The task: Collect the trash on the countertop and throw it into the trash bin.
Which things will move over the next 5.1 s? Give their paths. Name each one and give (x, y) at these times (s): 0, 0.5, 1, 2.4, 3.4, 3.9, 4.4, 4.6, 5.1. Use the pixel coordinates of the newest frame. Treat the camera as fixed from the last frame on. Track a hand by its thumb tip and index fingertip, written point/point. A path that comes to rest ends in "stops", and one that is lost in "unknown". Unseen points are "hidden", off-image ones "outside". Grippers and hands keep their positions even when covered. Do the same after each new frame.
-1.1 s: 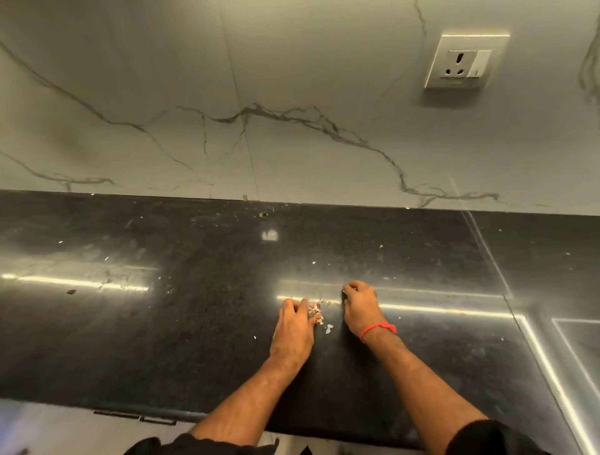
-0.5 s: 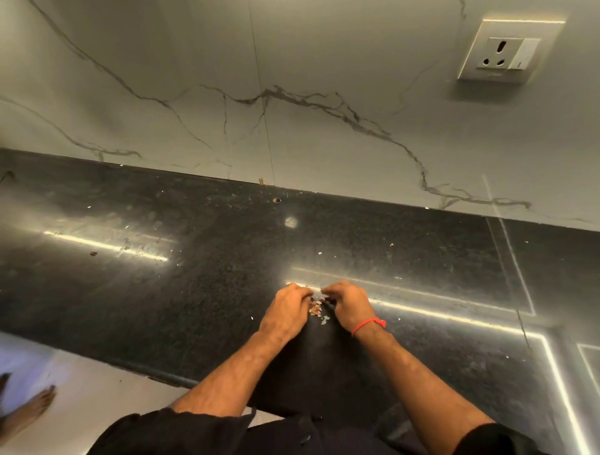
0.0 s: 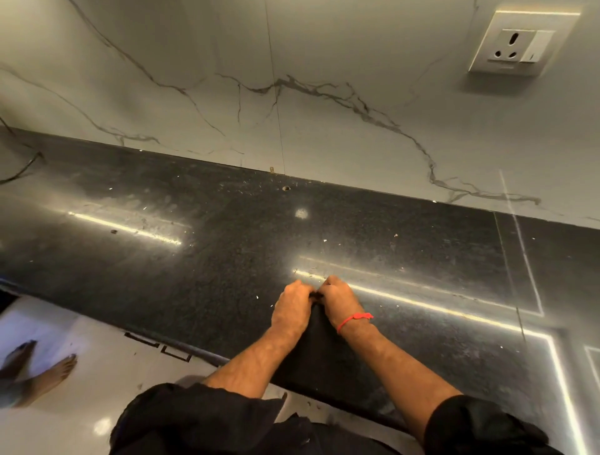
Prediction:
small bunch of white peel flakes: (319, 304) (319, 304) (319, 304) (319, 304) (319, 304) (319, 304) (319, 304) (319, 304) (302, 335)
left hand: (315, 295)/(318, 294) (310, 300)/(313, 298) (242, 308)/(243, 303) (138, 429)/(141, 427) (123, 446)/(132, 442) (119, 439)/(121, 440) (229, 332)/(231, 323) (258, 316)/(264, 303) (213, 403)/(220, 378)
right hand: (324, 297)/(320, 293) (315, 303)/(316, 299) (245, 310)/(243, 303) (140, 421)/(142, 418) (131, 429)/(131, 427) (135, 415)/(126, 418) (267, 317)/(257, 315) (319, 290)/(310, 282) (310, 304)/(314, 275)

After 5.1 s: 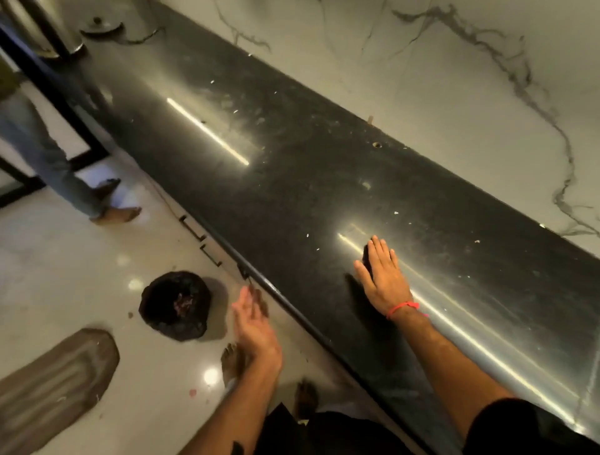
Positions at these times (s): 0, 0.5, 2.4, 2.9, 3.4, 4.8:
small bunch of white peel flakes: (336, 287) (307, 308) (202, 333) (132, 324) hidden hidden
left hand: (235, 304)/(248, 288) (269, 323)/(275, 300) (188, 326)/(199, 303) (120, 319)/(134, 300) (131, 300)/(146, 291) (145, 294)/(166, 295)
right hand: (357, 264)/(371, 241) (321, 289)/(311, 273) unknown

